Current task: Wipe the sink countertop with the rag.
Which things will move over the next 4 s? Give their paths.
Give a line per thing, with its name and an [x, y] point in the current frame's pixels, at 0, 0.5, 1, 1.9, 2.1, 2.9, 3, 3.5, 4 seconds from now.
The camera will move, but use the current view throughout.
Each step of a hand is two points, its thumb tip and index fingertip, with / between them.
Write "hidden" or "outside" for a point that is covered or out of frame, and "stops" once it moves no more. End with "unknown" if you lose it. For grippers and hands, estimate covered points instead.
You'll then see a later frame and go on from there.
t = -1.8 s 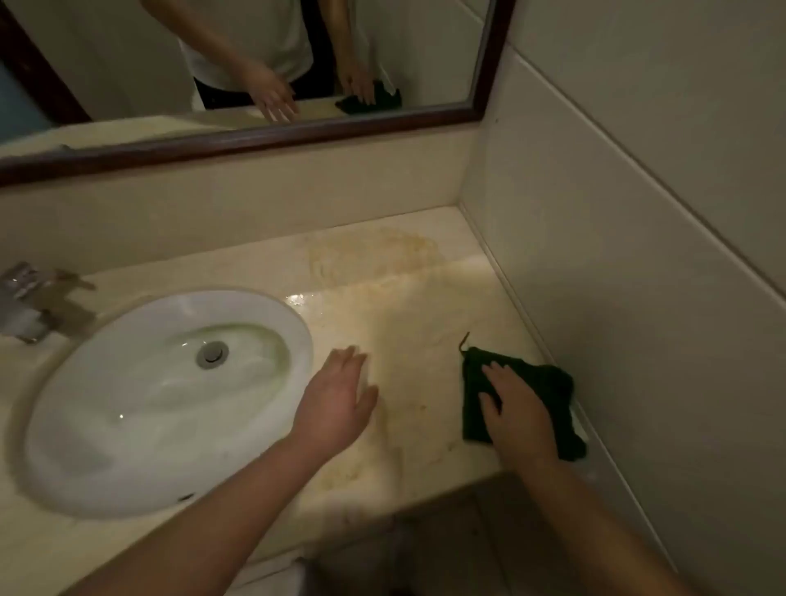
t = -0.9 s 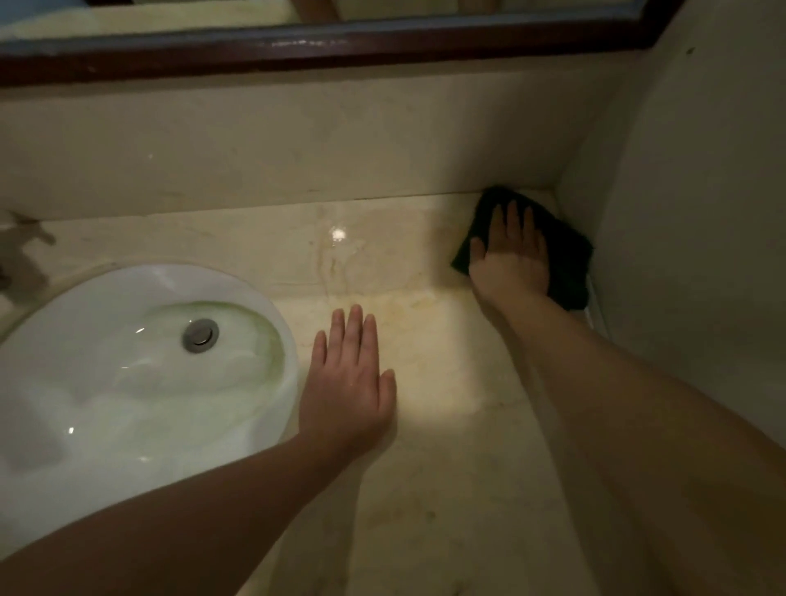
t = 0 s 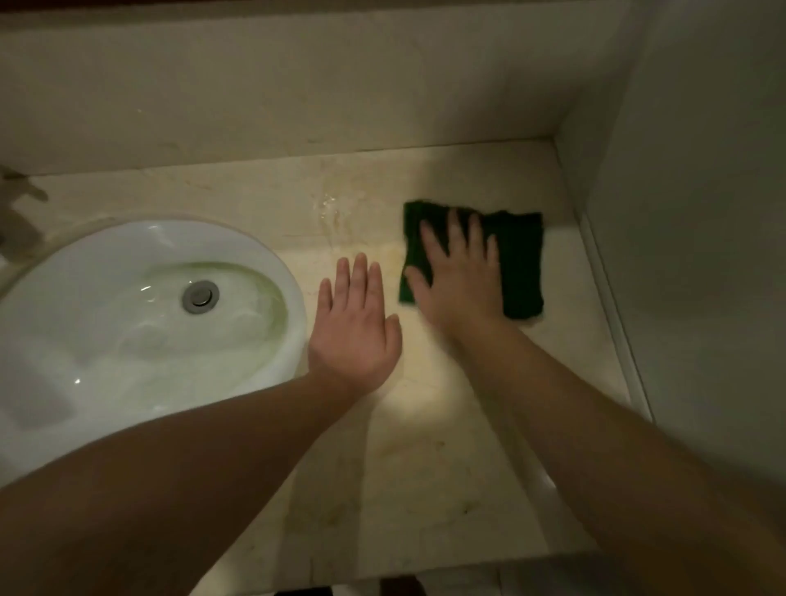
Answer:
dark green rag: [473, 261] [554, 315] [542, 481] [578, 474] [466, 505] [580, 361] [572, 326] [450, 194] [339, 189]
left hand: [391, 313]/[372, 264] [384, 354]/[365, 296] [355, 447]/[338, 385] [355, 447]/[335, 385] [355, 448]/[337, 385] [371, 399]/[342, 344] [369, 363]/[337, 312] [364, 354]/[333, 304] [363, 353]/[333, 303]
right hand: [412, 266]/[430, 224] [503, 303]/[534, 264] [478, 495]/[491, 425] [517, 454]/[557, 406] [388, 509]/[420, 441] [527, 341]/[568, 299] [519, 306]/[556, 266] [392, 201]/[407, 157] [285, 208]/[290, 164]

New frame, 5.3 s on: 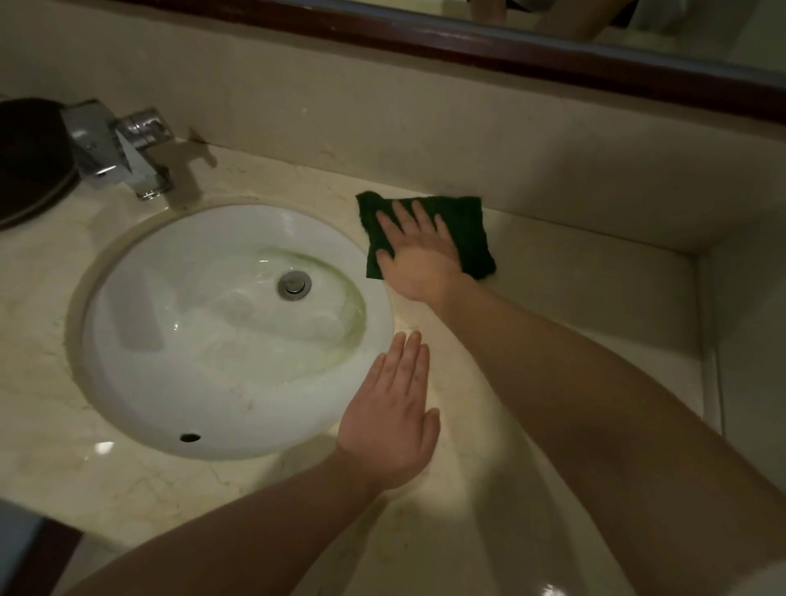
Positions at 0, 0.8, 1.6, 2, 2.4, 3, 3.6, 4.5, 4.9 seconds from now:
dark green rag: [425, 236] [499, 338] [431, 442] [437, 421] [457, 513] [332, 551] [415, 511] [262, 513] [268, 540]
left hand: [432, 404]/[421, 344] [535, 349]/[523, 299] [469, 468]/[456, 400] [472, 450]/[465, 382] [497, 557]/[494, 477] [367, 591]/[382, 509] [447, 555]/[455, 478] [307, 534]/[297, 458] [282, 589]/[313, 513]
right hand: [383, 250]/[385, 212] [572, 358]/[596, 326] [559, 378]/[587, 342] [549, 502]/[574, 454] [552, 498]/[568, 447] [541, 512]/[555, 453] [514, 511]/[541, 458] [449, 514]/[477, 460] [379, 532]/[426, 484]

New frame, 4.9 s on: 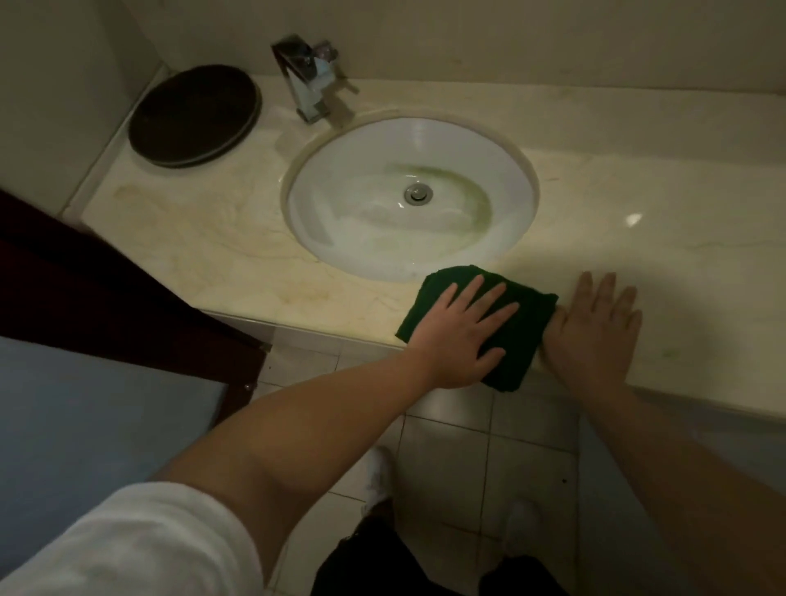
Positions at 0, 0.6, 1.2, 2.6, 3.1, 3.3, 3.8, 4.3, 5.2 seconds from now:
dark green rag: [479, 324] [354, 306] [358, 296] [247, 163] [259, 157] [242, 170] [252, 227] [243, 218] [241, 267]
left hand: [500, 349]/[510, 303] [373, 322]/[388, 280] [203, 255]/[206, 223] [186, 200]/[172, 175] [186, 199]/[171, 173] [185, 200]/[174, 176] [181, 199]/[169, 175] [181, 212]/[170, 184] [201, 229]/[193, 200]
right hand: [563, 310]/[592, 278] [474, 307]/[514, 283] [322, 299]/[331, 273] [224, 167]/[243, 142] [234, 154]/[260, 131] [214, 170]/[237, 145] [231, 231]/[246, 201] [208, 219]/[229, 189] [201, 261]/[229, 230]

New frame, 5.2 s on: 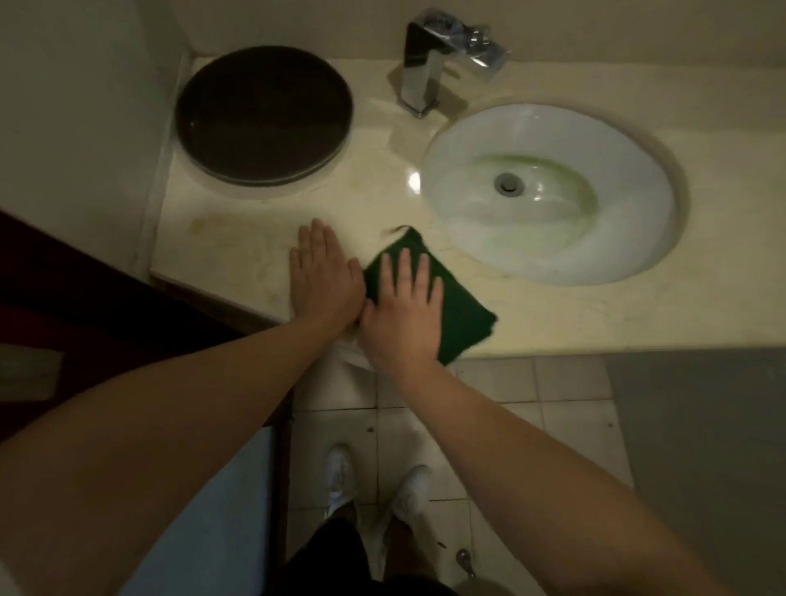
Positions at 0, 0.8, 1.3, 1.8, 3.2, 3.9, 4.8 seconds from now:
dark green rag: [424, 299] [471, 305] [542, 317] [539, 315] [301, 225] [226, 224] [419, 307]
left hand: [348, 260]/[320, 225] [361, 264]/[324, 228] [361, 264]/[324, 228] [363, 264]/[325, 229] [339, 228]/[322, 190] [255, 213]/[215, 186] [456, 317]/[416, 279]
right hand: [370, 301]/[392, 257] [429, 306]/[449, 263] [513, 294]/[561, 276] [504, 288]/[547, 267] [360, 207]/[360, 168] [355, 215]/[361, 179] [379, 222]/[365, 193]

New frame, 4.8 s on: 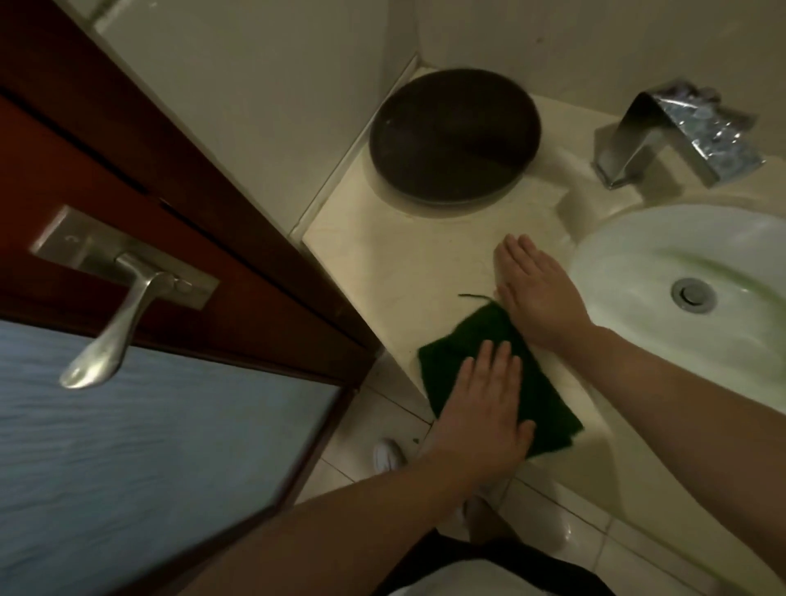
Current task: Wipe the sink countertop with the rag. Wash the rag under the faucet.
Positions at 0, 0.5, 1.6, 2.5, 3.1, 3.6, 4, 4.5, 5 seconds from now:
dark green rag: [497, 383] [365, 258] [610, 460] [722, 531] [600, 381] [714, 333] outside [771, 301] [698, 257]
left hand: [529, 416]/[509, 355] [392, 268]/[360, 231] [526, 363]/[520, 312] [546, 382]/[541, 323] [598, 360]/[608, 338] [686, 301]/[680, 308] outside outside [766, 179]/[757, 195]
right hand: [502, 282]/[503, 247] [531, 308]/[529, 275] [546, 408]/[576, 364] [676, 450]/[694, 438] [709, 344]/[657, 333] outside outside outside [754, 221]/[744, 228]

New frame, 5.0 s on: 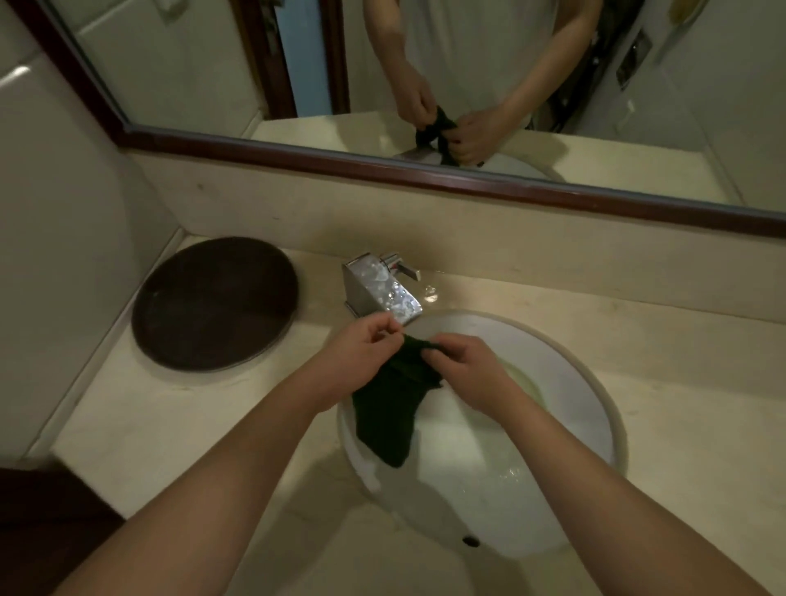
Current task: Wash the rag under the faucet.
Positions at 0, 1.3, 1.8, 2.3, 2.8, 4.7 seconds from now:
dark green rag: [393, 393] [414, 364] [400, 365] [438, 354] [418, 368] [423, 367]
left hand: [408, 333]/[408, 343] [406, 331]/[411, 316] [397, 343]/[409, 333] [417, 336]/[435, 344] [409, 318]/[414, 322] [414, 336]/[415, 342]
right hand: [425, 352]/[417, 362] [439, 346]/[428, 342] [406, 371]/[400, 339] [456, 324]/[442, 324] [419, 341]/[419, 362] [431, 339]/[417, 354]

